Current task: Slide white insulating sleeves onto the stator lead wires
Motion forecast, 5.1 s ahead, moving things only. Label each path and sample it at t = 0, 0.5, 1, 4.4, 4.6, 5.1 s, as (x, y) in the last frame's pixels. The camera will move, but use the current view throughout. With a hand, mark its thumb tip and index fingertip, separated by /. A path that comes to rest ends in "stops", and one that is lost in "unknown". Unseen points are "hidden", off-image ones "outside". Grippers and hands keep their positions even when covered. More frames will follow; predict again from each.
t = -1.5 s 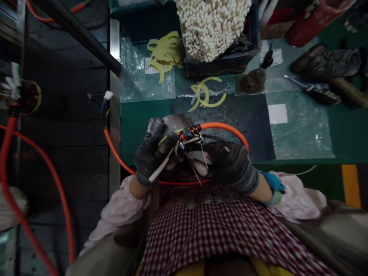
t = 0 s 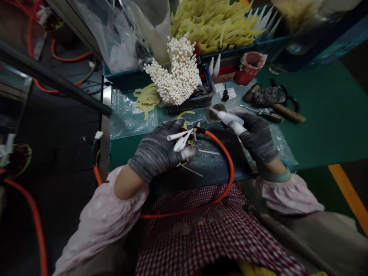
wound stator with orange cable: (183, 146) (175, 156) (175, 161) outside stops
small white glue bottle: (229, 118) (217, 107) stops
left hand: (190, 144)/(188, 126) (185, 160)/(183, 135) (185, 163)/(181, 145) (140, 169)/(145, 161) (164, 148)/(171, 143) (136, 130)/(136, 127)

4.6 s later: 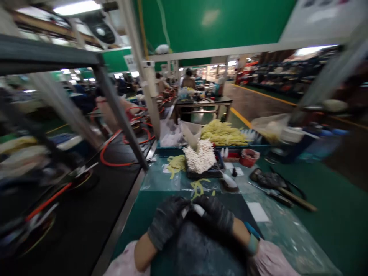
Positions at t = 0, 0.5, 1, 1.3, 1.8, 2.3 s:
left hand: (184, 207)/(190, 204) (166, 185)/(165, 183) unknown

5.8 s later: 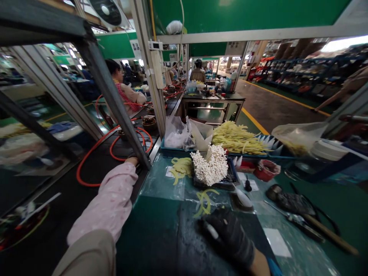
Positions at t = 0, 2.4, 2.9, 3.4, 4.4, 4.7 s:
wound stator with orange cable: hidden (97, 189) (129, 209) (168, 232) (169, 234) (167, 236)
long orange cable: hidden (123, 169) (123, 169) (124, 181) (110, 212) (101, 232)
right hand: (209, 224)/(203, 221) (204, 229)/(199, 227) outside outside (247, 259)/(235, 242) (170, 275)/(165, 257)

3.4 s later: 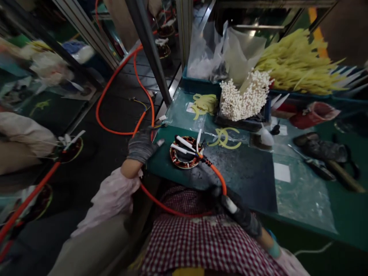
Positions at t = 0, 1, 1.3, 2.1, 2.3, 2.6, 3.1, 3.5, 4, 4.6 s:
wound stator with orange cable: (186, 153) (187, 153) (185, 153) (188, 157) (189, 157) (195, 159) (195, 155) stops
curved green circuit board: hidden hidden hidden hidden hidden hidden (218, 172) (220, 189) (232, 184) (219, 173)
long orange cable: (147, 103) (141, 122) (138, 131) stops
right hand: (222, 199)/(212, 197) (251, 174)/(243, 165) (189, 170)/(186, 160) (206, 163)/(203, 154) (232, 162)/(230, 152) (239, 163)/(236, 153) (225, 183)/(223, 176) (222, 194)/(217, 181) (223, 181)/(223, 174) (212, 177)/(207, 169)

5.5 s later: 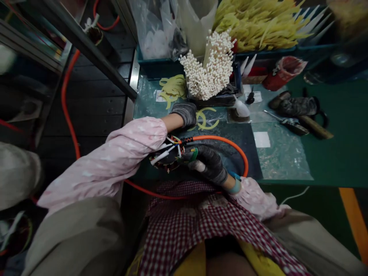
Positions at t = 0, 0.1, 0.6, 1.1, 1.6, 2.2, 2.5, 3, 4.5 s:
wound stator with orange cable: (168, 154) (168, 154) (168, 154) (168, 154) (168, 154) (166, 149) (164, 153) (165, 163) (171, 168)
curved green circuit board: (190, 155) (190, 156) (191, 155) (196, 143) (204, 153) (163, 159) (162, 162) hidden hidden
curved yellow insulating strip: (201, 119) (201, 119) (197, 117) (198, 128) (202, 151) hidden hidden hidden hidden
left hand: (194, 124)/(191, 119) (189, 124)/(188, 119) (193, 125)/(190, 120) (172, 133)/(180, 128) (178, 168)/(197, 167) (168, 149)/(166, 135) (167, 149)/(164, 138) (165, 182)/(159, 149) (176, 189)/(157, 158)
right hand: (186, 164)/(182, 158) (185, 164)/(181, 160) (187, 162)/(181, 158) (202, 138)/(193, 138) (197, 157)/(193, 152) (161, 168)/(158, 160) (164, 166)/(161, 162) (168, 180)/(162, 181) (190, 179)/(184, 183)

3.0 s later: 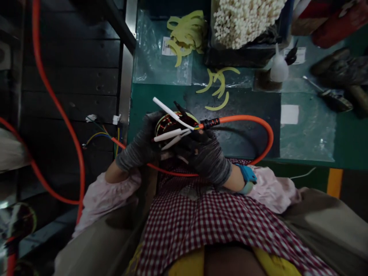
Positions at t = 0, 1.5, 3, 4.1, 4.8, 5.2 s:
wound stator with orange cable: (177, 132) (184, 139) (177, 137) (190, 133) (203, 122) (204, 121)
left hand: (174, 154)/(168, 114) (186, 161)/(167, 124) (186, 157)/(168, 119) (201, 153)/(179, 114) (200, 137)/(201, 103) (203, 136)/(204, 103)
right hand: (176, 152)/(169, 153) (198, 153)/(191, 157) (199, 145)/(191, 135) (203, 133)/(205, 105) (211, 137)/(205, 118) (211, 141)/(205, 122)

